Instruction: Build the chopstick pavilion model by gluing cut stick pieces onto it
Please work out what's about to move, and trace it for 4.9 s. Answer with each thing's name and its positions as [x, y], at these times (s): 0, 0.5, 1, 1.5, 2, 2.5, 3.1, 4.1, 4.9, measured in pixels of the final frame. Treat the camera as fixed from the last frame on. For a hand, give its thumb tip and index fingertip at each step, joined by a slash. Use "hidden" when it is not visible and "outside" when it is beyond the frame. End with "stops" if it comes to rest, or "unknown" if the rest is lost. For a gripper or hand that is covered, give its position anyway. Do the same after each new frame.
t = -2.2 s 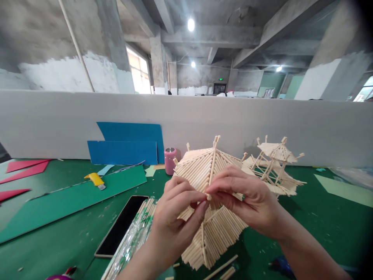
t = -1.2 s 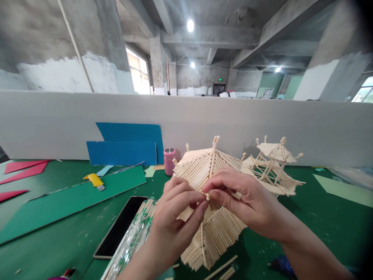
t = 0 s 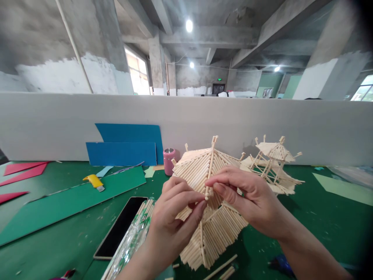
right hand: [216, 189]/[204, 187] [209, 200]/[200, 198] [210, 198]/[201, 201] [210, 199]/[203, 193] [207, 200]/[202, 195] [206, 200]/[201, 193] [215, 194]/[208, 191] [210, 199]/[201, 196] [206, 202]/[199, 194]

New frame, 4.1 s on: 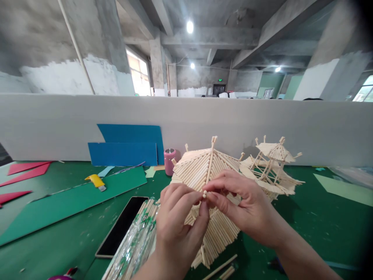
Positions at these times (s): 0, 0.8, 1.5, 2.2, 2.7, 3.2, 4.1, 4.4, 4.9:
left hand: [204, 202]/[209, 204] [204, 202]/[208, 207] [179, 206]/[187, 221] [200, 207]/[201, 202] [203, 202]/[205, 201] [202, 203]/[206, 199] stops
right hand: [210, 198]/[201, 195] [205, 201]/[199, 193] [206, 200]/[202, 195] [206, 198]/[201, 195] [214, 189]/[204, 186] [215, 186]/[208, 193] [213, 189]/[208, 195] [214, 189]/[206, 193] [214, 189]/[208, 196]

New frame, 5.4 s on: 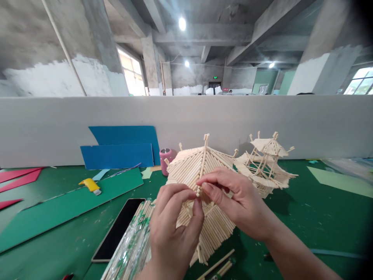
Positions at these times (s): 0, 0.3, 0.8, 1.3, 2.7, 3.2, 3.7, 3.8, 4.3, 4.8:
right hand: [204, 189]/[199, 196] [204, 189]/[199, 195] [204, 190]/[198, 194] [204, 189]/[197, 194] [262, 234]/[255, 215] [239, 257]/[226, 231] [269, 204]/[280, 181] [262, 205]/[267, 184] [224, 204]/[217, 190] [219, 204]/[211, 192]

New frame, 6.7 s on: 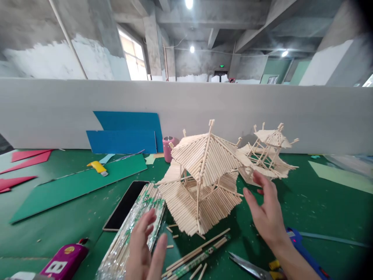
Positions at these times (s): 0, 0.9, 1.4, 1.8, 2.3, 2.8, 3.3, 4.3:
large chopstick pavilion model: [202, 178] [200, 173] [205, 172] [206, 171] stops
short cut stick piece: [170, 247] [170, 247] [170, 247] [170, 247] [170, 247] [170, 247] [170, 242] [170, 229]
left hand: [163, 231]/[155, 213] [158, 188]/[159, 183] [163, 166]/[168, 166] [165, 158]/[173, 162] [179, 248]/[181, 252] [170, 270]/[172, 275] [169, 246]/[170, 256] [173, 231]/[172, 237]
right hand: [245, 191]/[254, 173] [241, 184]/[246, 174] [248, 205]/[251, 189] [247, 217]/[247, 199] [240, 255]/[233, 242] [230, 273]/[224, 263] [226, 274]/[219, 266] [188, 257]/[180, 255]

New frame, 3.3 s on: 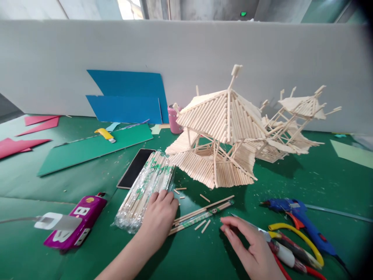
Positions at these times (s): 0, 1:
short cut stick piece: [176, 200] [176, 191]
left hand: [175, 204]/[175, 211] [179, 194]/[177, 199]
right hand: [228, 230]/[221, 223] [193, 215]/[185, 213]

